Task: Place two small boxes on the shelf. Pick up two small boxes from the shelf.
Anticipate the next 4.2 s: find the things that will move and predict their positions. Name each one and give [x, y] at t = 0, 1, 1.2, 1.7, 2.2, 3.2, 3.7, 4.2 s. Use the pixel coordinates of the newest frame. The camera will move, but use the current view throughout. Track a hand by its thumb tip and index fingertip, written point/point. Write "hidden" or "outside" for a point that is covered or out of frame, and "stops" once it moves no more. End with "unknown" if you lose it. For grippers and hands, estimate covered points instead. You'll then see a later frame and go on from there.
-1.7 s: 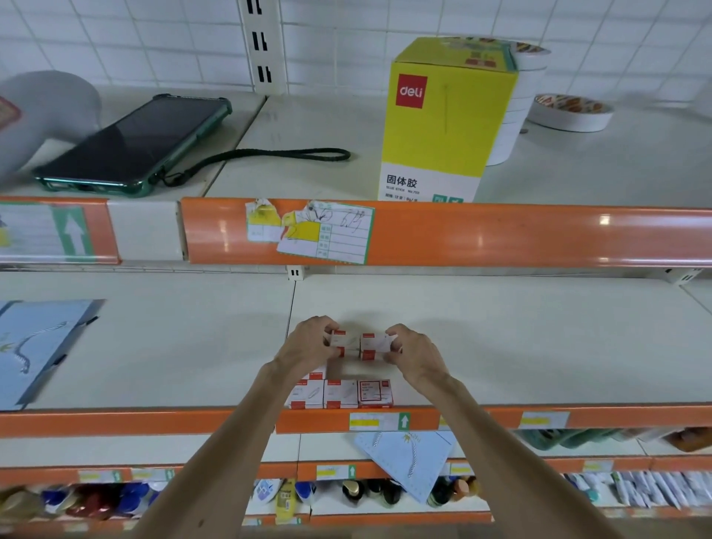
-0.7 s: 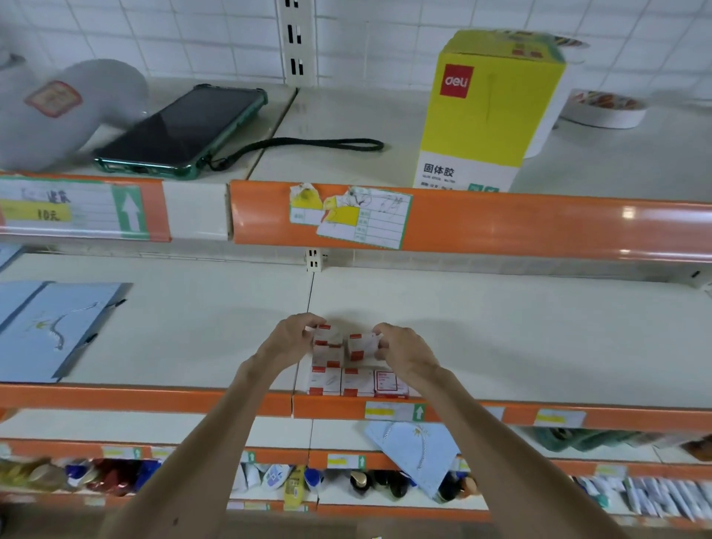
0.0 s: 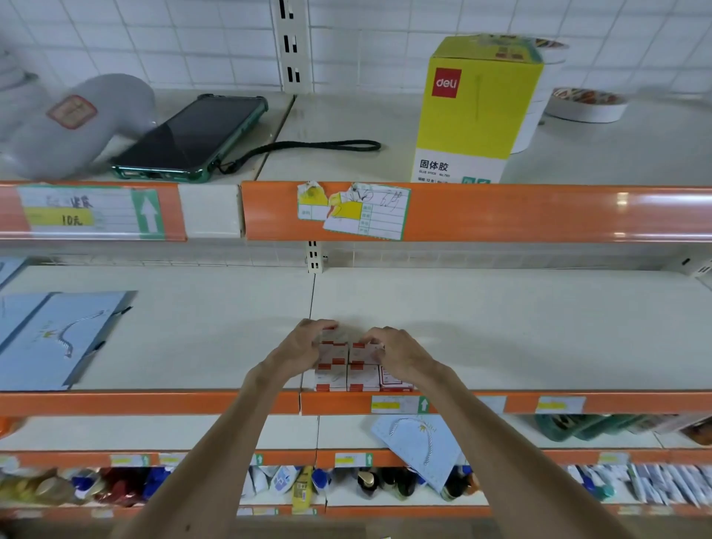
left hand: [310, 343]/[332, 326] [549, 353]/[540, 315] [687, 402]/[673, 358] outside outside outside outside outside
right hand: [380, 349]/[364, 338] [612, 375]/[636, 349] outside outside outside outside outside outside

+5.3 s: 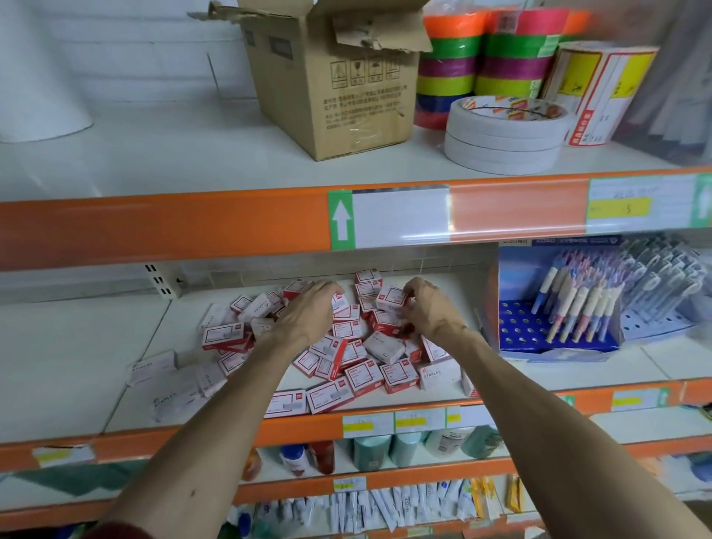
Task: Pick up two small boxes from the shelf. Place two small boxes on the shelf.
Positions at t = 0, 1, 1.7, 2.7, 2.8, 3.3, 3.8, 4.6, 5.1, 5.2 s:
small red-bordered box: [337, 302] [355, 308] [155, 351] outside outside outside outside outside outside outside
small red-bordered box: [392, 299] [410, 295] [232, 331] outside outside outside outside outside outside outside
left hand: [323, 303]/[342, 284] [353, 309]/[354, 289] [145, 363]/[141, 340] outside outside outside outside outside outside outside
right hand: [398, 307]/[407, 297] [423, 305]/[428, 294] [242, 339]/[248, 320] outside outside outside outside outside outside outside

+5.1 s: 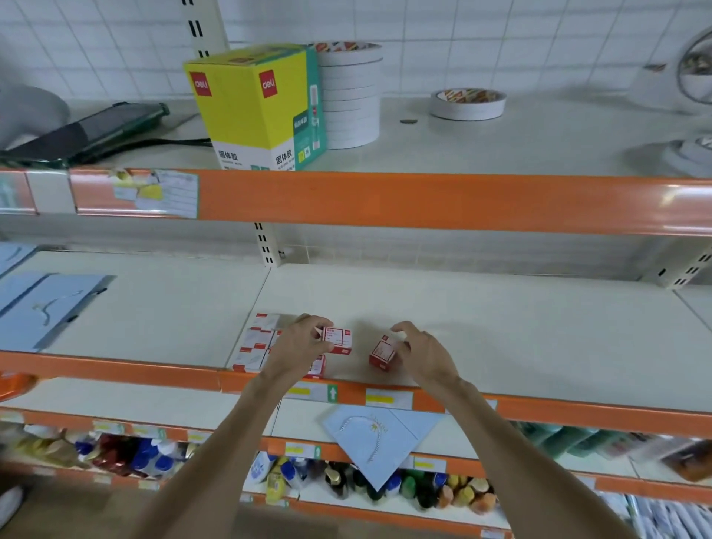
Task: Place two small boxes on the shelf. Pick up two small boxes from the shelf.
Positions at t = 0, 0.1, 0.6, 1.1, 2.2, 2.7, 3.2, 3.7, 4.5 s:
small red-bordered box: [337, 339] [331, 338] [328, 340] [321, 342] hidden hidden hidden hidden hidden
small red-bordered box: [385, 351] [386, 351] [369, 359] [343, 359] [338, 367] stops
left hand: [331, 343]/[330, 325] [325, 341]/[326, 324] [317, 343]/[322, 325] [310, 344]/[312, 326] [333, 332]/[345, 310] [629, 422]/[646, 402] outside outside outside
right hand: [398, 346]/[393, 328] [415, 347]/[394, 323] [368, 372]/[378, 352] [343, 373]/[351, 354] [409, 350]/[420, 326] outside outside outside outside

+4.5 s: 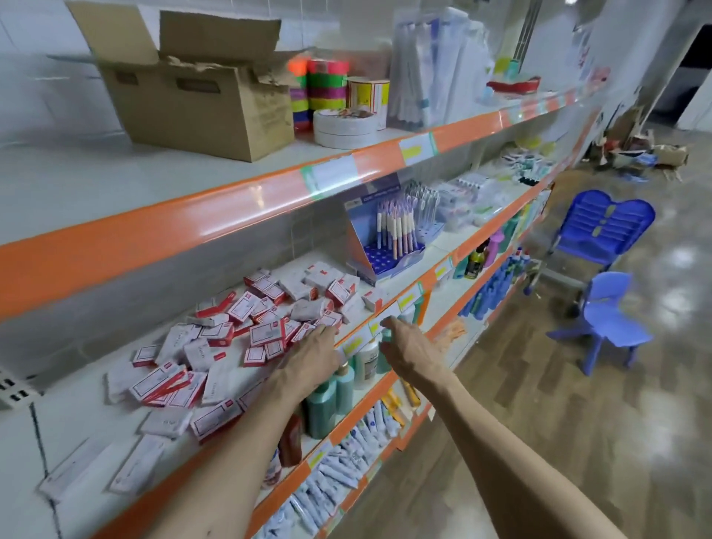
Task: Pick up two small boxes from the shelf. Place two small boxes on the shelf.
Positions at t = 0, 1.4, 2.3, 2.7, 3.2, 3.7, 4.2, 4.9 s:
small red-bordered box: hidden [326, 311] [109, 516] outside hidden hidden hidden hidden
small white box with red corners: [373, 300] [375, 288] [188, 408] outside hidden hidden hidden hidden
left hand: [337, 352]/[334, 334] [337, 320]/[328, 289] [133, 521]/[95, 510] outside unknown
right hand: [384, 340]/[385, 323] [366, 289]/[379, 285] [183, 429]/[186, 387] outside unknown

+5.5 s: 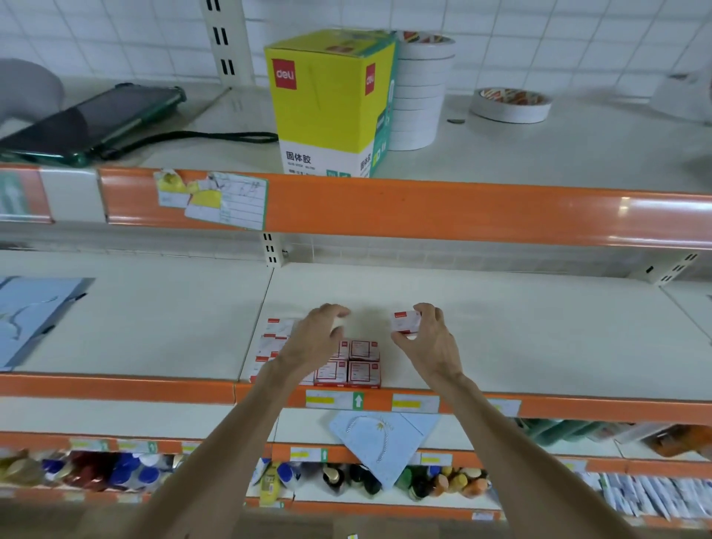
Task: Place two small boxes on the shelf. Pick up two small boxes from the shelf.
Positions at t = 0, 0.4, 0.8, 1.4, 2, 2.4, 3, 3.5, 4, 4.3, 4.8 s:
small white box with red corners: [405, 321] [346, 317] [309, 317] [306, 327] hidden hidden hidden hidden hidden hidden hidden
left hand: [339, 326]/[348, 308] [247, 326]/[246, 306] [231, 333]/[230, 310] [244, 330]/[254, 310] [343, 316]/[355, 294] [640, 414]/[648, 390] outside outside outside outside outside
right hand: [395, 332]/[416, 309] [337, 328]/[357, 304] [295, 325]/[321, 305] [330, 326]/[316, 317] [422, 325]/[428, 309] outside outside outside outside outside outside

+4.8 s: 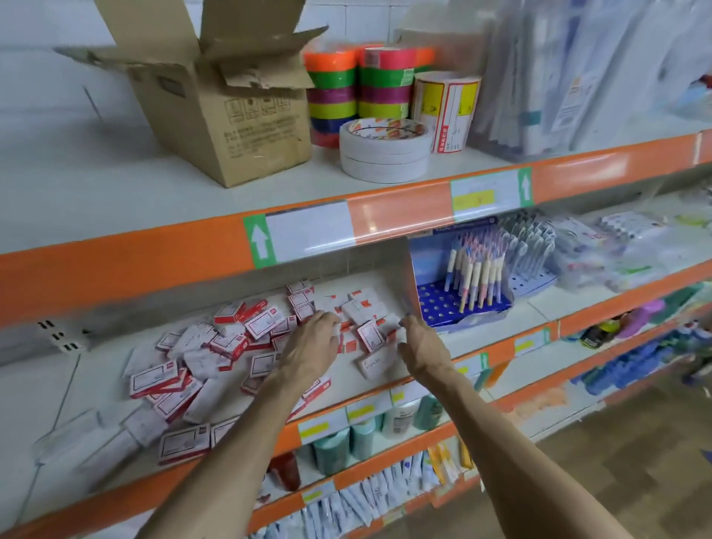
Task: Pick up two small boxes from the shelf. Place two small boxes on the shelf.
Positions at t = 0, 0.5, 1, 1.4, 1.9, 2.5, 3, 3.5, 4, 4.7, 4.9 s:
small white box with red corners: [358, 309] [358, 309] [363, 304] [370, 301] [260, 304] outside outside outside outside outside outside
small white box with red corners: hidden hidden [386, 332] [394, 320] [300, 308] outside outside outside outside outside outside
left hand: [333, 333]/[339, 318] [381, 317]/[377, 300] [366, 324]/[359, 310] [380, 306]/[368, 292] [261, 316]/[248, 306] outside outside outside outside outside outside
right hand: [409, 339]/[405, 325] [396, 329]/[398, 317] [393, 333]/[395, 319] [404, 321]/[405, 309] [308, 315]/[313, 300] outside outside outside outside outside outside

